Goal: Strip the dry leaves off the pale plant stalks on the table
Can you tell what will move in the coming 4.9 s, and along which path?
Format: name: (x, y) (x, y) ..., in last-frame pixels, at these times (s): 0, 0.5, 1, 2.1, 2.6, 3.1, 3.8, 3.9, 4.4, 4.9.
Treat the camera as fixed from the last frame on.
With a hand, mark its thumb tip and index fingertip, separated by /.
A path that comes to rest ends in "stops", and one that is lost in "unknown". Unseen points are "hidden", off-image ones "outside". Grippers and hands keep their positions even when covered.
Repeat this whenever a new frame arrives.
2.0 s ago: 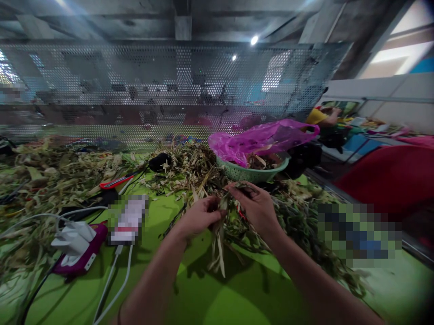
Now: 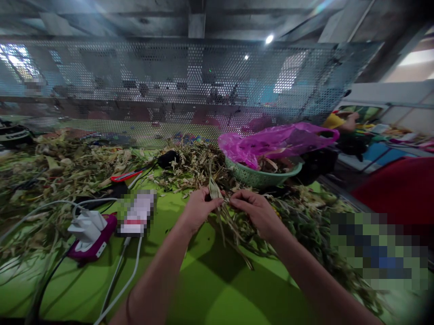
bunch of pale stalks with dry leaves: (219, 199) (221, 200) (221, 198) (221, 198) (215, 196) (215, 193) (220, 192) (221, 192) (225, 199) (230, 194)
left hand: (227, 199)/(225, 195) (228, 201)/(226, 195) (226, 196)/(223, 189) (223, 192)/(218, 192) (217, 189)/(211, 187) (215, 187)/(209, 185) (219, 189)/(217, 190) (220, 190)/(217, 188) (213, 193)/(213, 177) (224, 197)/(228, 204)
right hand: (231, 200)/(232, 204) (227, 202)/(232, 208) (229, 201)/(230, 206) (228, 202)/(227, 202) (224, 207)/(222, 203) (229, 199)/(227, 197) (230, 200)/(229, 203) (233, 197)/(231, 202) (241, 195)/(243, 203) (249, 186)/(250, 188)

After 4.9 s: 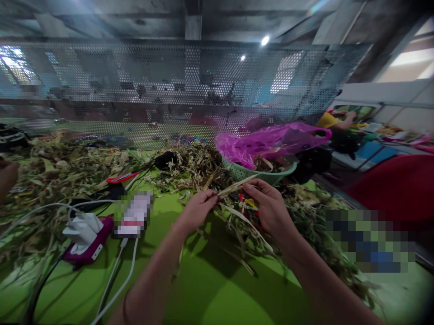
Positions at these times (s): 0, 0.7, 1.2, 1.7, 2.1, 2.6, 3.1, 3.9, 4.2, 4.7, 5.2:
left hand: (219, 197)/(224, 204) (216, 202)/(217, 201) (218, 201)/(220, 200) (223, 198)/(222, 203) (222, 201)/(224, 207) (224, 197)/(225, 202) (219, 198)/(220, 201) (221, 201)/(220, 198) (220, 204)/(220, 202) (221, 210)/(226, 206) (226, 206)/(225, 205)
right hand: (243, 186)/(245, 187) (242, 188)/(245, 186) (228, 195)/(229, 194) (228, 197)/(229, 195) (229, 197)/(230, 196) (232, 193)/(229, 194) (230, 194)/(230, 194) (226, 198)/(228, 199) (224, 199)/(229, 201) (230, 194)/(235, 194) (229, 195)/(234, 194)

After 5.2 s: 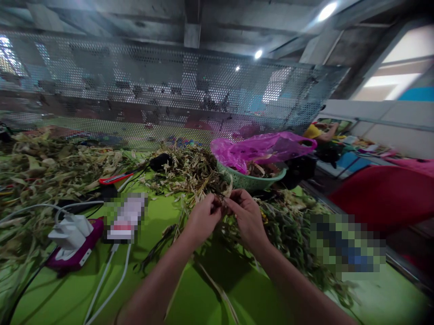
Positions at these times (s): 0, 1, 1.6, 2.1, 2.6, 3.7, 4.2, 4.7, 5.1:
bunch of pale stalks with dry leaves: (227, 195) (225, 197) (223, 198) (222, 197) (224, 197) hidden hidden (202, 197) (216, 193)
right hand: (225, 198)/(229, 198) (228, 195)/(229, 195) (225, 198)/(225, 192) (224, 198)/(227, 190) (227, 196)/(230, 196) (191, 207)/(182, 202) (145, 230)/(129, 229) (198, 187)/(198, 182) (215, 198)/(216, 198)

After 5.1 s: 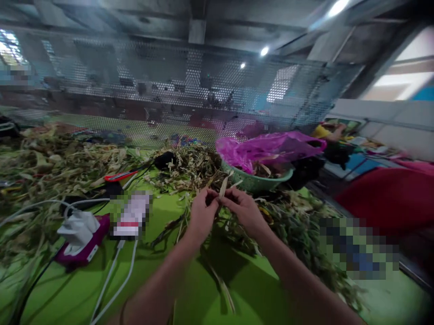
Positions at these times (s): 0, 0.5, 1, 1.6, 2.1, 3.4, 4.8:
bunch of pale stalks with dry leaves: (222, 193) (233, 200) (232, 196) (235, 194) (225, 191) (232, 192) (233, 194)
left hand: (218, 199)/(217, 198) (230, 210)/(225, 208) (229, 209)/(224, 208) (233, 206)/(226, 206) (221, 203)/(219, 202) (222, 201)/(225, 204) (225, 205)/(224, 207)
right hand: (221, 198)/(221, 198) (238, 190)/(239, 195) (235, 193)/(237, 198) (241, 191)/(241, 194) (230, 194)/(233, 193) unknown

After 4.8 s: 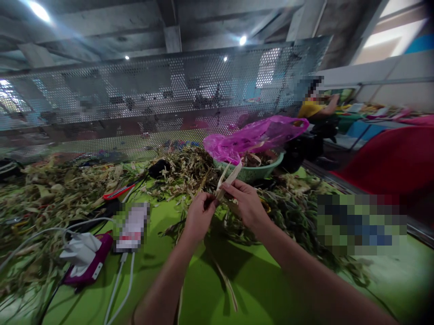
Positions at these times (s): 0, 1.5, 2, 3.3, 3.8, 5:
bunch of pale stalks with dry leaves: (221, 190) (223, 193) (209, 186) (207, 183) (219, 183) (231, 198)
left hand: (216, 201)/(215, 204) (216, 204)/(217, 208) (205, 194)/(205, 197) (203, 192)/(205, 195) (212, 199)/(215, 202) (224, 206)/(222, 216)
right hand: (224, 184)/(223, 188) (231, 178)/(228, 184) (217, 191)/(217, 196) (211, 193)/(206, 197) (216, 192)/(214, 192) (241, 175)/(240, 176)

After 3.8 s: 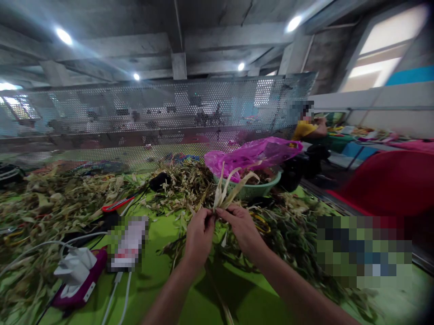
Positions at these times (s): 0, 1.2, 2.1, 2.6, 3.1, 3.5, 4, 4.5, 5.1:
bunch of pale stalks with dry leaves: (218, 200) (231, 216) (220, 206) (220, 206) (218, 207) (220, 210) (224, 213) (217, 206) (218, 208)
left hand: (212, 217)/(215, 219) (224, 224)/(222, 235) (213, 215)/(209, 226) (213, 218)/(213, 226) (215, 213)/(215, 224) (216, 217)/(213, 227) (218, 219)/(216, 229) (215, 216)/(214, 223) (218, 215)/(218, 216)
right hand: (216, 210)/(214, 210) (240, 194)/(240, 195) (258, 182)/(253, 183) (219, 207)/(220, 207) (222, 206)/(222, 205) (222, 205)/(223, 203) (229, 197)/(231, 199) (221, 206)/(223, 207) (222, 206)/(219, 209)

